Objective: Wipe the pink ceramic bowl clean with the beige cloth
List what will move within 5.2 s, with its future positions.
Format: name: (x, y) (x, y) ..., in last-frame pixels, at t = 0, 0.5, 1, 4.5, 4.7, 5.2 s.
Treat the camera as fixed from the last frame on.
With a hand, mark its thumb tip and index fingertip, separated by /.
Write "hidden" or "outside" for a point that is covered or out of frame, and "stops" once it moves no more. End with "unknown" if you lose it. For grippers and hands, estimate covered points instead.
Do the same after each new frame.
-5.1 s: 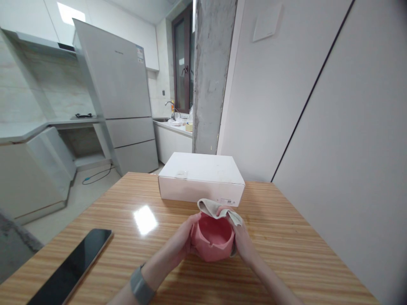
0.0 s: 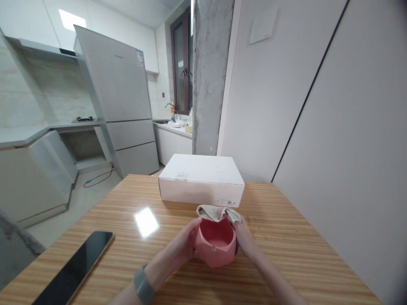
pink ceramic bowl: (216, 242) (212, 230) (211, 222) (212, 221) (205, 225) (214, 228)
beige cloth: (220, 214) (225, 211) hidden (228, 217) (217, 216) (229, 205)
left hand: (202, 218)/(214, 224) (203, 216)/(208, 215) (217, 244)/(204, 205) (204, 222)/(205, 206) (208, 225)/(201, 205) (214, 239)/(210, 209)

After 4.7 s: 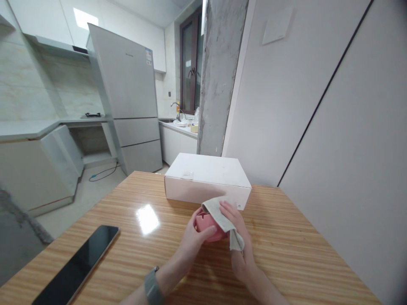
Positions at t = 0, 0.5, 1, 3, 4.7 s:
pink ceramic bowl: (211, 226) (220, 231) (209, 226) (216, 239) (211, 216)
beige cloth: (225, 219) (236, 207) (226, 221) (231, 216) hidden
left hand: (215, 227)/(206, 206) (221, 241)/(216, 211) (209, 217)/(212, 214) (202, 218)/(220, 219) (204, 214)/(199, 204)
right hand: (231, 230)/(222, 210) (242, 208)/(233, 206) (229, 227)/(223, 209) (239, 221)/(227, 205) unknown

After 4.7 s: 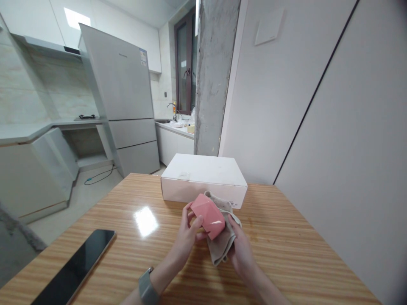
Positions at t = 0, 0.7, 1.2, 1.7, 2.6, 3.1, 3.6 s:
pink ceramic bowl: (208, 216) (208, 218) (210, 219) (214, 222) (211, 226) (212, 225) (202, 227)
beige cloth: hidden (228, 232) (232, 230) (231, 227) (223, 214) (225, 217) (212, 217)
left hand: (201, 214)/(196, 204) (209, 223)/(196, 201) (214, 231)/(198, 200) (216, 241)/(207, 204) (206, 218)/(207, 209) (214, 234)/(203, 204) (192, 207)/(207, 214)

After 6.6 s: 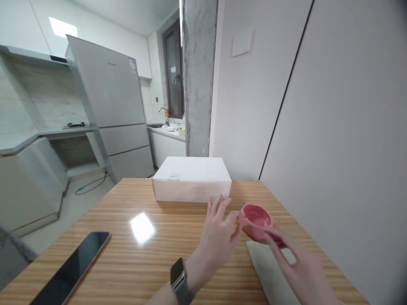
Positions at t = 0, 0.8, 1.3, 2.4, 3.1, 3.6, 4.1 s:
pink ceramic bowl: (256, 221) (256, 221) (256, 221) (256, 221) (255, 221) (249, 219) (155, 210)
left hand: (240, 225)/(245, 215) (189, 274)/(190, 286) (188, 275)/(189, 286) (187, 274)/(189, 286) (260, 246)/(242, 199) (254, 234)/(243, 207) (161, 216)/(152, 203)
right hand: (267, 241)/(263, 233) (200, 277)/(200, 288) (199, 276)/(200, 290) (200, 279)/(202, 295) (205, 280)/(202, 290) (204, 280)/(204, 290) (201, 280)/(202, 295)

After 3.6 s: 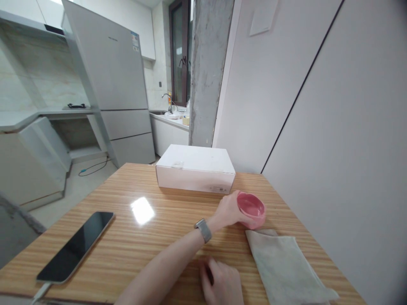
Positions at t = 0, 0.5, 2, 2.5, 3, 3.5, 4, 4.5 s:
pink ceramic bowl: (250, 210) (159, 196) (153, 195) stops
beige cloth: (286, 268) (286, 268) (285, 272) (152, 254) (127, 254) stops
left hand: (256, 225)/(246, 198) (165, 201)/(155, 189) (253, 258)/(252, 253) (135, 238)/(132, 237) (137, 248)/(138, 239) (192, 257)/(193, 266) stops

